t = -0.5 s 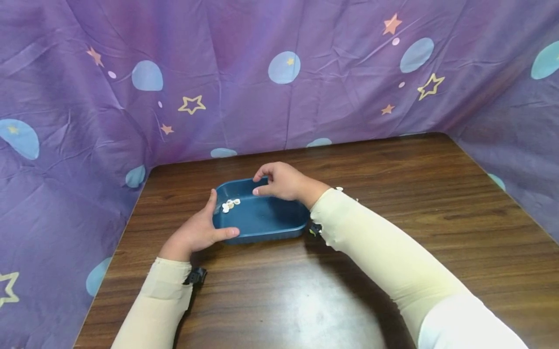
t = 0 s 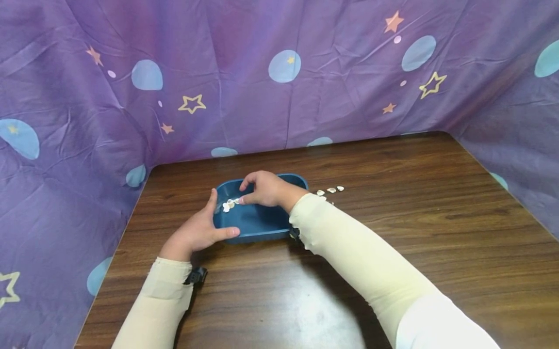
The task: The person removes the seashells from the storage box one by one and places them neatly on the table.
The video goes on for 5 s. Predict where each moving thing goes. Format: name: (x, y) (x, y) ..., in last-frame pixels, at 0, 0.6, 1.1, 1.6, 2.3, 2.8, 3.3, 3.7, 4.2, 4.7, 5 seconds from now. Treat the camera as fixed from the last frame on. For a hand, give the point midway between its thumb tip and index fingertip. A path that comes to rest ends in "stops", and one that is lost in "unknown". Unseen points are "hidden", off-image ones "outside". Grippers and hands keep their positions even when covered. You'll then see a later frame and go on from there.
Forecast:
pointed white seashell: (237, 201) (237, 201) (238, 201) (241, 206) (242, 210) (241, 210) (241, 209) (238, 204) (255, 191) (303, 183) (325, 188)
right hand: (250, 196) (240, 204) (245, 205) (249, 208) (254, 210) (253, 210) (253, 209) (250, 205) (268, 193) (313, 184) (335, 190)

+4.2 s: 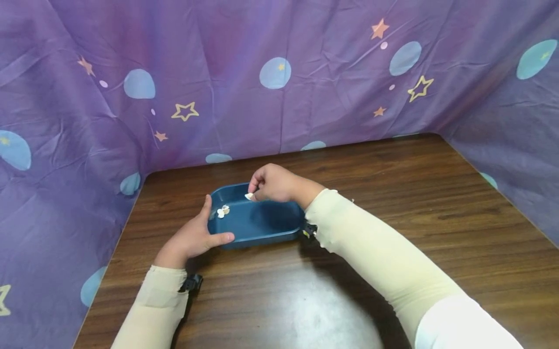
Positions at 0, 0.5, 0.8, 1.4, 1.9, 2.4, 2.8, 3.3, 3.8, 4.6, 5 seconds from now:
pointed white seashell: (249, 196) (296, 186) (318, 191) (326, 200) stops
right hand: (261, 197) (306, 188) (328, 193) (336, 200) (324, 188) (273, 192) (252, 202) (240, 208) (235, 214) (233, 222) (236, 223)

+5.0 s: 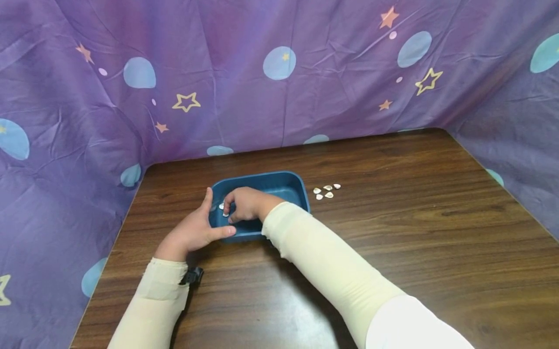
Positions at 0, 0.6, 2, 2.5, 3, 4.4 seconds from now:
oval white seashell: (225, 214) (226, 216) (226, 220) (225, 214) (244, 199) (339, 194)
right hand: (237, 217) (237, 217) (237, 220) (237, 215) (256, 201) (348, 196)

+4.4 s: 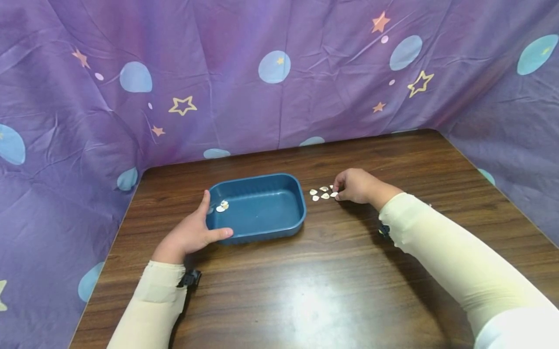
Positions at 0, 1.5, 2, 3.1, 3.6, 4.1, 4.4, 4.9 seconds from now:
right hand: (343, 196) (256, 194) (240, 203) (231, 211) (232, 215) (230, 216) stops

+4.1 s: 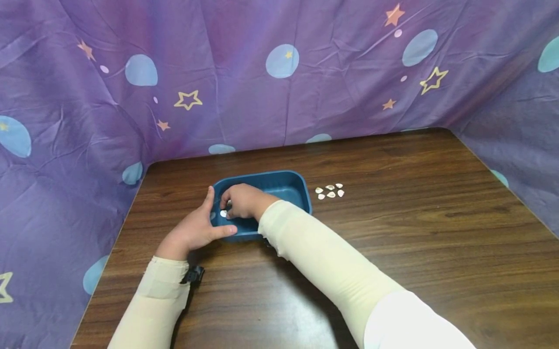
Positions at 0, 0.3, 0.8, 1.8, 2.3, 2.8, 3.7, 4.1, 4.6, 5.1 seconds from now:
round white seashell: (224, 213) (225, 215) (226, 217) (234, 202) (270, 187) (311, 185) (320, 203) stops
right hand: (235, 214) (235, 215) (235, 217) (244, 205) (278, 190) (318, 188) (328, 205) (327, 201) (296, 175) (260, 188)

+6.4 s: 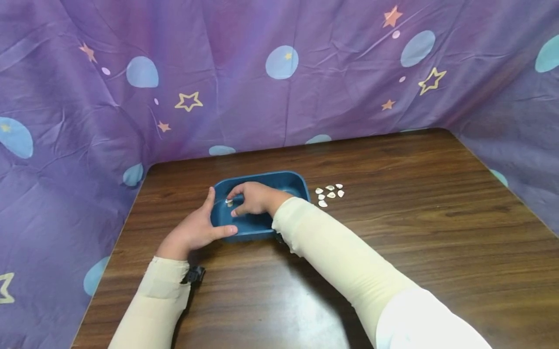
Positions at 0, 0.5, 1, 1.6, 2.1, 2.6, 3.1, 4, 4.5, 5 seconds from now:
small beige seashell: (230, 205) (230, 205) (234, 209) (239, 214) (239, 214) (241, 212) (240, 203) (326, 185) (332, 203) (332, 202)
right hand: (239, 206) (240, 208) (245, 212) (248, 213) (250, 214) (251, 212) (250, 203) (332, 186) (340, 204) (339, 201)

